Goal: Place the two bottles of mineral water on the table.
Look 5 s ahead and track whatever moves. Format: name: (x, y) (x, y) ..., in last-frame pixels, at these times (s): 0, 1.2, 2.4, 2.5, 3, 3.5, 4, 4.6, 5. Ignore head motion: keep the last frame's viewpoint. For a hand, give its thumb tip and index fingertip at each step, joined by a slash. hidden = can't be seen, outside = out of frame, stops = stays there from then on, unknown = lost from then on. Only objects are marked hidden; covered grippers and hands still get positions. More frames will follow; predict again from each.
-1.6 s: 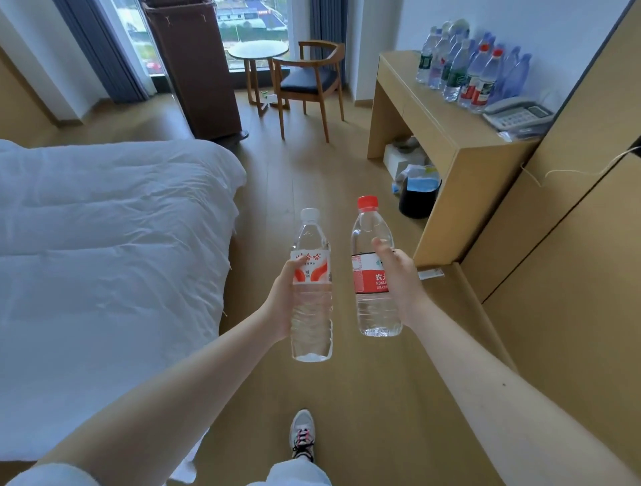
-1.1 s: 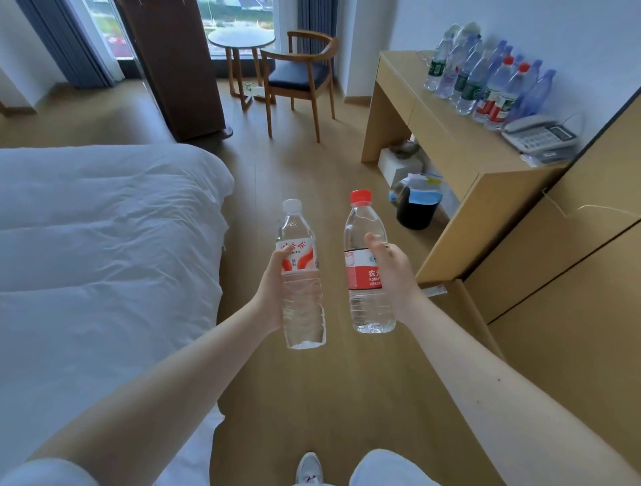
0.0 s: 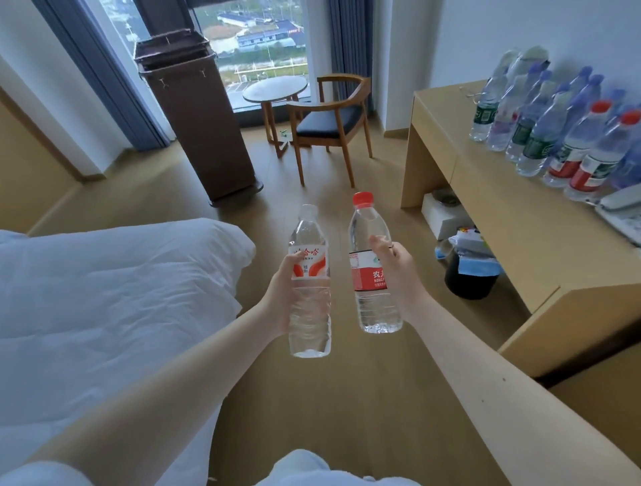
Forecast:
white-capped water bottle with red and white label: (309, 284) (380, 143) (448, 73) (452, 70) (461, 68) (474, 82) stops
red-capped water bottle with red label: (373, 267) (412, 138) (462, 84) (464, 83) (470, 79) (481, 88) stops
left hand: (308, 257)/(327, 275) (380, 120)/(387, 135) (457, 57)/(454, 63) (461, 55)/(458, 60) (462, 59)/(465, 60) (470, 76)/(480, 71) (467, 81)/(477, 73) (462, 83)/(475, 73) (446, 99)/(454, 98)
right hand: (369, 237)/(369, 250) (411, 117)/(408, 127) (454, 69)/(470, 75) (456, 70)/(472, 74) (460, 73)/(476, 72) (470, 83)/(485, 79) (470, 86)/(487, 84) (466, 83)/(483, 83) (452, 92)/(468, 96)

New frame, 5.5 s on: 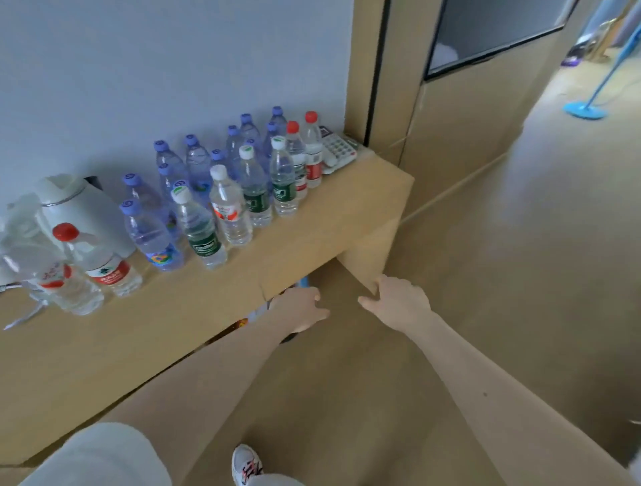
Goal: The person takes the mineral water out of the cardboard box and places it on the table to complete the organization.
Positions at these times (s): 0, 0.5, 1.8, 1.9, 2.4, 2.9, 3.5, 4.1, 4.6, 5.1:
left hand: (328, 309)/(317, 299) (509, 332)/(490, 326) (588, 220)/(577, 221) (598, 213)/(588, 215) outside outside outside outside outside outside
right hand: (359, 294)/(376, 285) (535, 335)/(553, 335) (622, 229)/(632, 236) (629, 221)/(637, 228) outside outside outside outside outside outside

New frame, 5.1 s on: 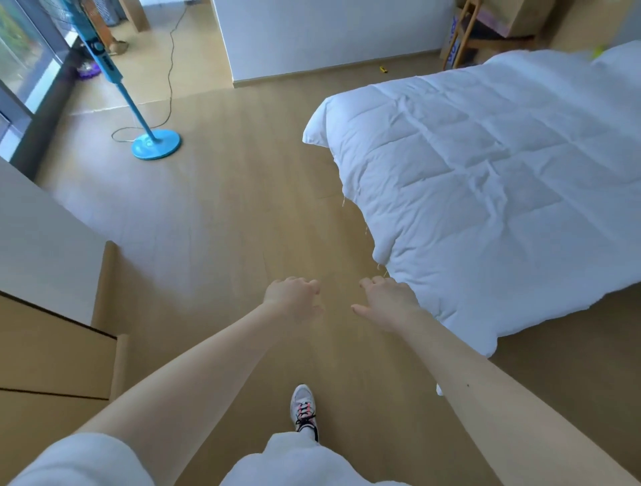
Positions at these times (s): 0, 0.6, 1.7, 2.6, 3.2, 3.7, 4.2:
left hand: (323, 302)/(317, 287) (257, 208)/(251, 201) (255, 110)/(251, 110) (221, 69)/(219, 70) (236, 32)/(235, 35) (264, 18)/(264, 20) (282, 4)/(284, 7)
right hand: (351, 301)/(362, 280) (278, 199)/(287, 185) (271, 104)/(275, 100) (235, 64)/(242, 63) (250, 31)/(256, 32) (277, 21)/(284, 25) (291, 4)/(300, 8)

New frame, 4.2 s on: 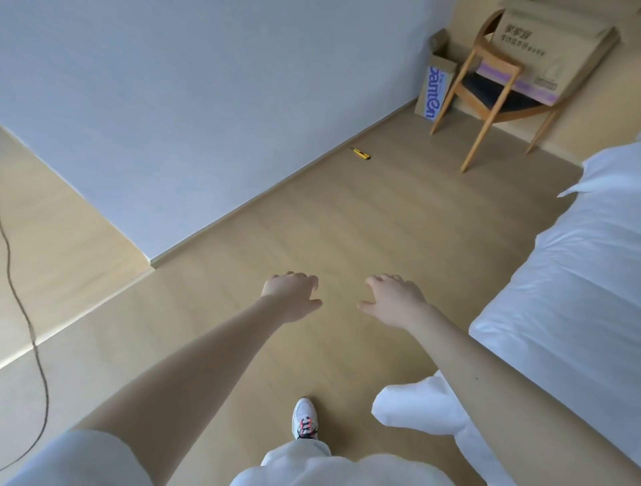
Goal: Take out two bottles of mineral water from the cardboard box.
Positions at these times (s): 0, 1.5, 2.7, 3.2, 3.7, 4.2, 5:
left hand: (321, 295)/(316, 281) (447, 118)/(445, 115) (473, 46)/(472, 48) (502, 19)/(497, 21) (528, 3)/(525, 3) outside (559, 4)/(556, 5)
right hand: (356, 299)/(367, 281) (465, 130)/(476, 130) (486, 53)/(492, 58) (512, 26)/(519, 29) (536, 6)/(543, 8) outside (572, 11)/(575, 17)

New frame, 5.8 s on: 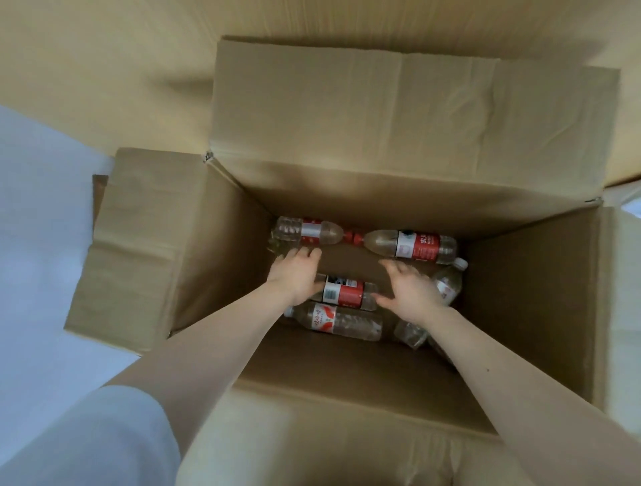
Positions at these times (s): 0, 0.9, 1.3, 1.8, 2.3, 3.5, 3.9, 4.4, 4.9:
red-capped water bottle with red barcode label: (339, 292) (339, 292) (342, 288) (317, 259) (317, 252) (293, 257) (298, 257) (292, 253) (273, 275)
white-capped water bottle with red and white label: (335, 321) (335, 321) (335, 321) (335, 321) (335, 321) (341, 316) (353, 309) (374, 289) (371, 256)
left hand: (323, 280)/(318, 247) (312, 297)/(317, 268) (323, 294)/(322, 262) (311, 270)/(318, 236) (330, 270)/(321, 238) (308, 274)/(293, 248) (311, 277)/(300, 246) (311, 271)/(291, 243) (271, 273)/(250, 228)
right hand: (370, 292)/(379, 255) (371, 295)/(379, 268) (375, 293)/(384, 267) (359, 302)/(365, 269) (350, 317)/(348, 284) (359, 332)/(350, 294) (368, 323)/(361, 288) (394, 314)/(389, 273) (383, 307)/(406, 254)

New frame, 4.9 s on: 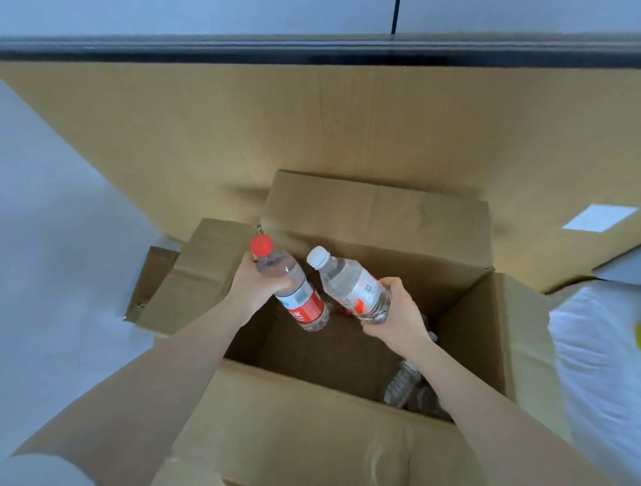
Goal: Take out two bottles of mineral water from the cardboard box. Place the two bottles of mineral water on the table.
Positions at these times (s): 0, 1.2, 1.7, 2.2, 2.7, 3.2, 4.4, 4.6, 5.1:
red-capped water bottle with red barcode label: (292, 287) outside hidden hidden hidden hidden hidden hidden hidden

